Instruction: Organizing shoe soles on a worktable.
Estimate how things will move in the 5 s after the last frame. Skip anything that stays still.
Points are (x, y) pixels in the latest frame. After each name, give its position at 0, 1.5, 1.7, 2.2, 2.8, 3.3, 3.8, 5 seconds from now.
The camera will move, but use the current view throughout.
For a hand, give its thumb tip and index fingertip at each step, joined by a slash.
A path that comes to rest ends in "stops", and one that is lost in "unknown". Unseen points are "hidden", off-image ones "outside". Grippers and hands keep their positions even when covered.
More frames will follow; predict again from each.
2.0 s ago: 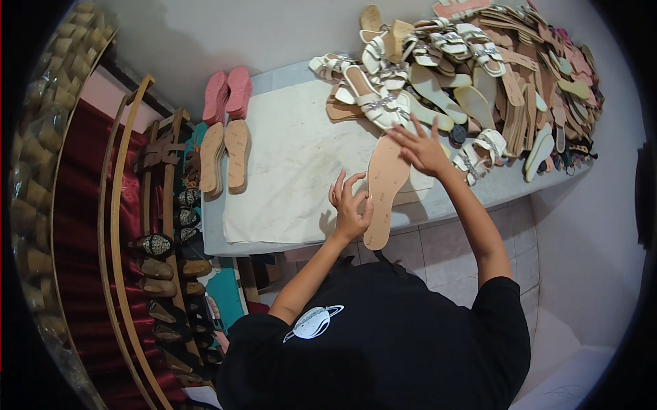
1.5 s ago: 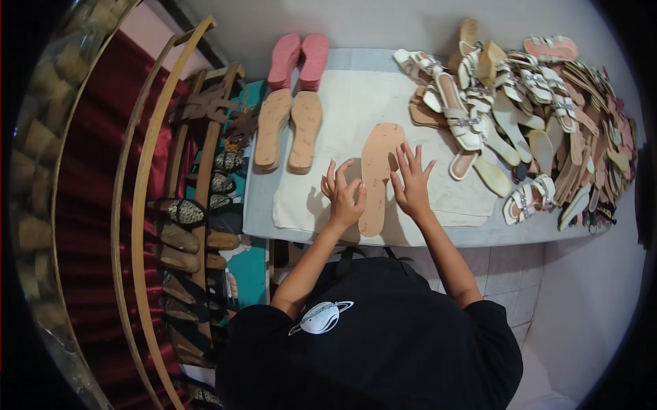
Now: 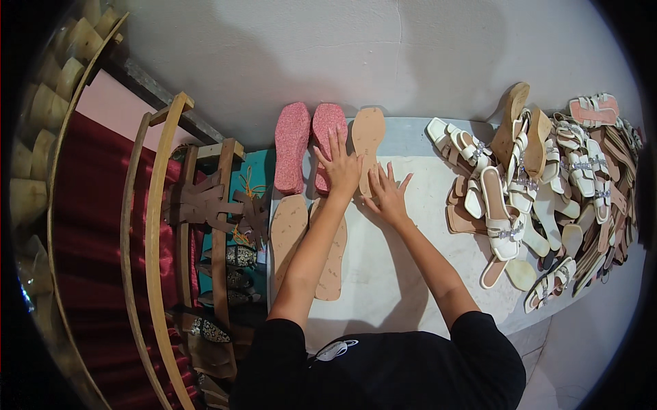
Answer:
left hand: (362, 156)/(353, 153) (356, 192)/(353, 180) (357, 192)/(355, 181) (363, 204)/(362, 187) (429, 297)/(438, 282) (502, 316)/(514, 304) (555, 305)/(568, 293) (586, 278)/(590, 265)
right hand: (362, 198)/(371, 169) (362, 196)/(371, 175) (362, 195)/(371, 175) (375, 207)/(379, 188) (443, 298)/(450, 287) unknown

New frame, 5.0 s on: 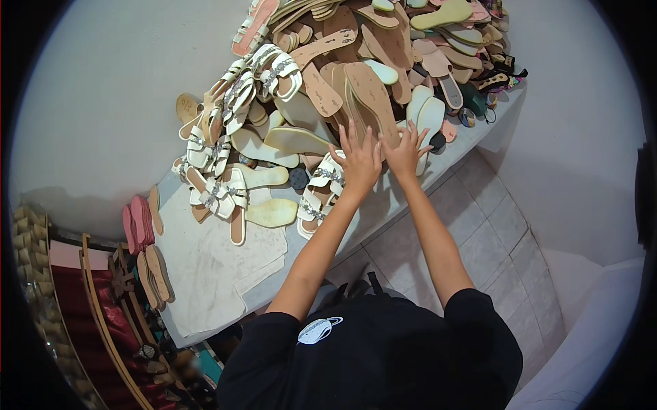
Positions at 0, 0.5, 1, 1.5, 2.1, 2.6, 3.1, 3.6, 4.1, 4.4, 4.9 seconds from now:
tan insole: (377, 105) (346, 169) (342, 206) (335, 235) (273, 227) (200, 252) (163, 249) (157, 207) (164, 195) stops
left hand: (379, 148)/(371, 132) (349, 181)/(348, 182) (343, 217)/(340, 217) (337, 251)/(332, 249) (286, 240)/(286, 242) (214, 258)/(218, 258) (174, 253)/(180, 255) (162, 223)/(166, 214) (171, 214)/(172, 206) unknown
right hand: (382, 139)/(399, 131) (359, 230)/(361, 203) (366, 226)/(361, 195) (347, 220)/(327, 204) (299, 242)/(300, 209) (234, 292)/(221, 246) (188, 285)/(181, 246) (177, 236)/(173, 204) (177, 220)/(183, 192) stops

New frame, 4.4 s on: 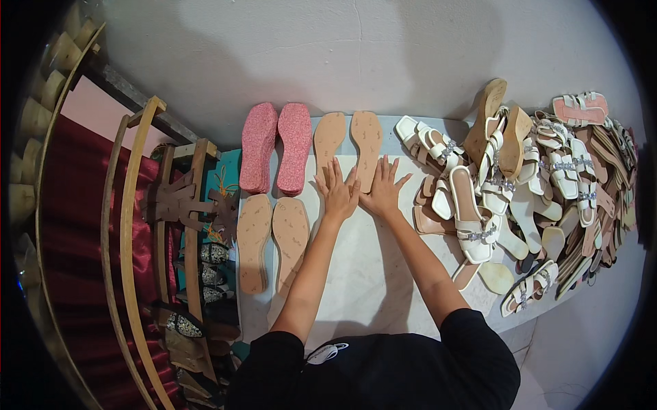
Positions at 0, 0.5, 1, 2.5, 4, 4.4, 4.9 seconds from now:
tan insole: (583, 259) (583, 259) (583, 259) (582, 252) (555, 322) (539, 332) (497, 321)
right hand: (354, 188)/(383, 162) (359, 195)/(387, 164) (415, 265)/(418, 268) (555, 270)/(567, 262) (526, 331)/(537, 314) (534, 312)/(532, 299) (482, 328)/(507, 302)

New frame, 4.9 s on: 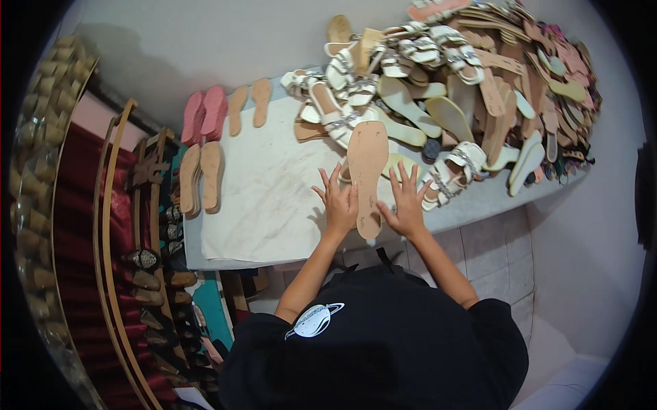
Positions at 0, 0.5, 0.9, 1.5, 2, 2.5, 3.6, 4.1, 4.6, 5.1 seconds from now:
tan insole: (368, 177) (256, 162) (231, 137) (232, 105) stops
left hand: (356, 189)/(355, 195) (255, 173)/(261, 176) (239, 156)/(243, 152) (235, 123)/(235, 122) (236, 126)/(233, 128) (236, 127)/(234, 128) (279, 170)/(278, 156) (374, 169)/(376, 154) (494, 168)/(499, 155) (516, 143)/(522, 129)

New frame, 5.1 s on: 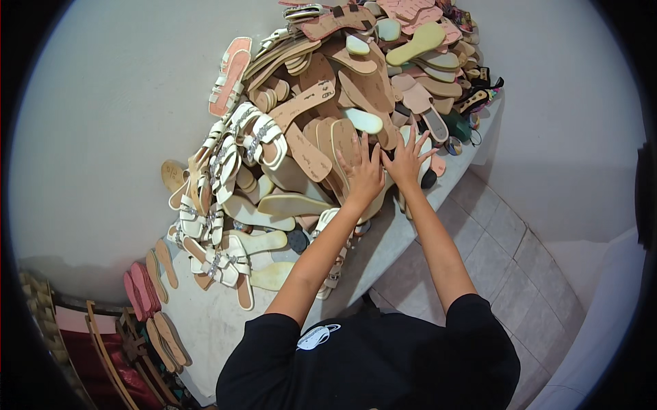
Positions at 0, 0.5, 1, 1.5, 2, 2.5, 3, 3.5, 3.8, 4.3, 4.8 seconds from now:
tan insole: (376, 105) (378, 102) (373, 136) (364, 190) (340, 248) (328, 280) (270, 307) (192, 332) (175, 331) (164, 300) (154, 269)
left hand: (381, 168)/(378, 147) (378, 157)/(374, 136) (379, 156)/(374, 139) (364, 198)/(357, 202) (341, 255)/(336, 258) (333, 286)/(328, 285) (285, 314)/(285, 314) (209, 328)/(214, 329) (188, 328)/(194, 330) (176, 302)/(182, 302) (163, 279)/(169, 273)

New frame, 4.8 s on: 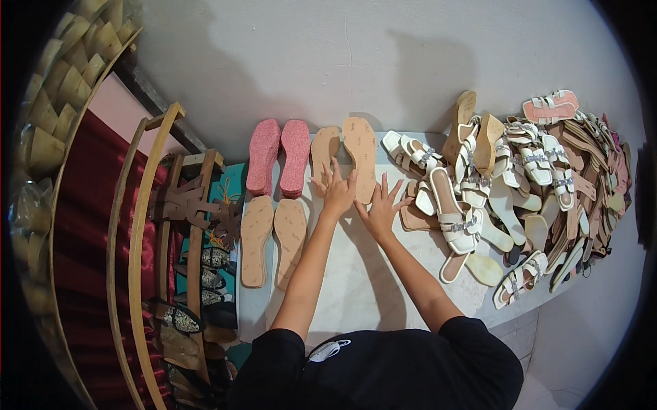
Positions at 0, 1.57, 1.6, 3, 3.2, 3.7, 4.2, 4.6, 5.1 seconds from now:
tan insole: (567, 236) (567, 236) (567, 236) (567, 236) (567, 236) (567, 236) (565, 236) (572, 265) (541, 275)
left hand: (356, 176)/(354, 172) (356, 190)/(354, 192) (356, 191)/(354, 192) (459, 298)/(468, 282) (484, 300)/(493, 284) (532, 287)/(539, 274) (541, 265)/(549, 253) (554, 274)/(550, 272) (516, 276)/(512, 272)
right hand: (355, 201)/(378, 183) (352, 194)/(373, 179) (352, 194)/(373, 179) (469, 298)/(479, 287) (492, 301)/(502, 292) (535, 282)/(544, 273) (543, 256)/(552, 251) (540, 287)/(553, 282) (501, 323)/(520, 302)

